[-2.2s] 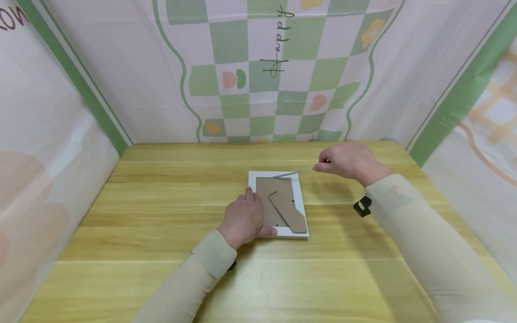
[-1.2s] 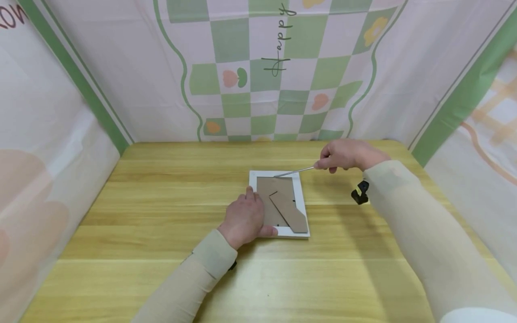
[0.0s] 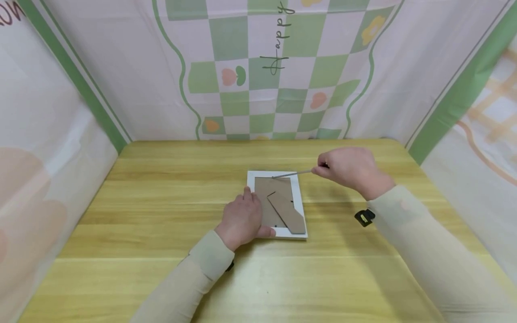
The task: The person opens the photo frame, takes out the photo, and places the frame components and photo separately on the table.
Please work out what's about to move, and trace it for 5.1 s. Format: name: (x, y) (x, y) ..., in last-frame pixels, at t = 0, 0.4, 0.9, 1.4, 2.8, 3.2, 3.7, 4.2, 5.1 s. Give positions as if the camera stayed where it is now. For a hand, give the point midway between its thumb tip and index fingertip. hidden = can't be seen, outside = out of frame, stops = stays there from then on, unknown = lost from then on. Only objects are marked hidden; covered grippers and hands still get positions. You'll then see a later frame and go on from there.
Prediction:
black-handled screwdriver: (306, 171) (307, 171) (306, 169) (309, 170) (312, 178) (312, 181) (313, 185) (311, 187) (310, 189)
left hand: (275, 214) (274, 214) (274, 214) (276, 216) (270, 228) (270, 232) (263, 221) (259, 210) (258, 222)
right hand: (330, 175) (330, 173) (328, 168) (333, 173) (331, 184) (331, 187) (331, 190) (331, 193) (330, 195)

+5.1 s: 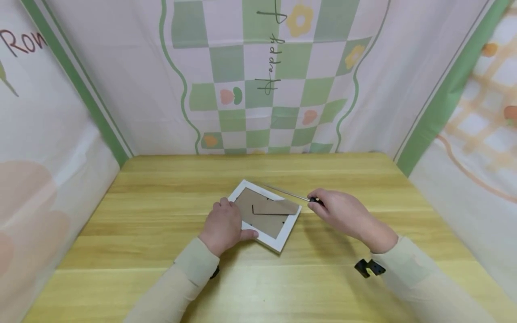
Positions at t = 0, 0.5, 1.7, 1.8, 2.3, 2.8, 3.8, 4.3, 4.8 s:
white photo frame with brown backing: (260, 214) (260, 215) (267, 218) stops
black-handled screwdriver: (301, 197) (302, 199) (303, 204) (302, 204) (302, 205) (297, 206) (293, 216) (298, 199) (299, 194)
left hand: (253, 229) (255, 234) (257, 230) (257, 232) (260, 220) stops
right hand: (320, 203) (320, 204) (320, 209) (320, 209) (320, 210) (322, 213) (310, 219) (311, 202) (313, 195)

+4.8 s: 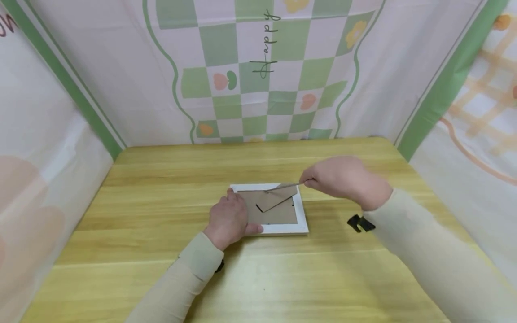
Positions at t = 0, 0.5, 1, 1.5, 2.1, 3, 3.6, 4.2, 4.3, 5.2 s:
black-handled screwdriver: (298, 184) (296, 196) (295, 197) (294, 198) (297, 183) (298, 182) (297, 182) (297, 175) (297, 175) (304, 177)
right hand: (312, 185) (323, 198) (320, 199) (320, 200) (311, 184) (315, 183) (313, 183) (313, 172) (313, 172) (322, 180)

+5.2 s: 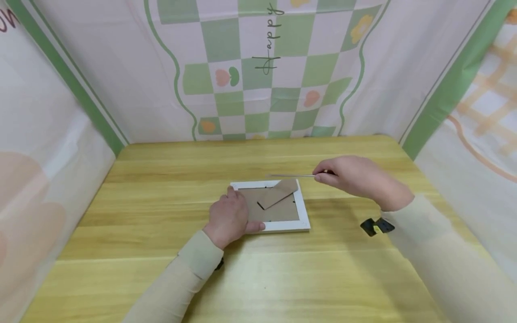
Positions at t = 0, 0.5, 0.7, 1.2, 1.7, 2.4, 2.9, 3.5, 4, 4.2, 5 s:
left hand: (260, 211) (259, 213) (258, 217) (255, 216) (256, 220) (261, 214) (261, 214) (259, 221) (259, 224) (258, 228) (261, 237)
right hand: (325, 179) (322, 179) (323, 180) (325, 181) (324, 180) (324, 181) (323, 183) (321, 185) stops

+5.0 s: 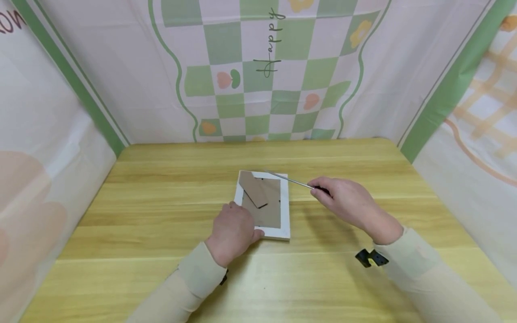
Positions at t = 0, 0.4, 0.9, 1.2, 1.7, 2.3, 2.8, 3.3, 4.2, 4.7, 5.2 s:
black-handled screwdriver: (302, 184) (302, 186) (297, 189) (296, 190) (290, 194) (288, 197) (290, 185) (292, 175) (287, 189) (289, 177) (288, 168)
left hand: (261, 237) (262, 237) (263, 215) stops
right hand: (320, 189) (321, 191) (318, 194) (314, 195) (307, 199) (306, 204) (307, 190) (308, 177) (316, 194) (304, 179) (304, 167)

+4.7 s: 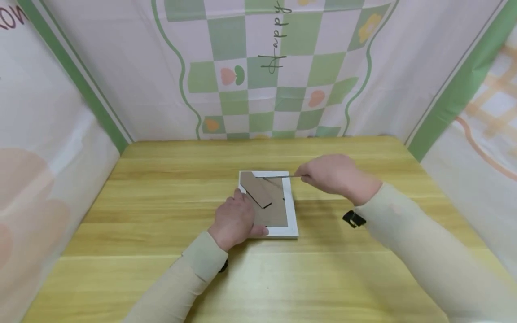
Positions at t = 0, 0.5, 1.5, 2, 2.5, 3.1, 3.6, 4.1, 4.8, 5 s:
right hand: (309, 178) (309, 166) (318, 186) (317, 186) (317, 180) (316, 175) (315, 171) stops

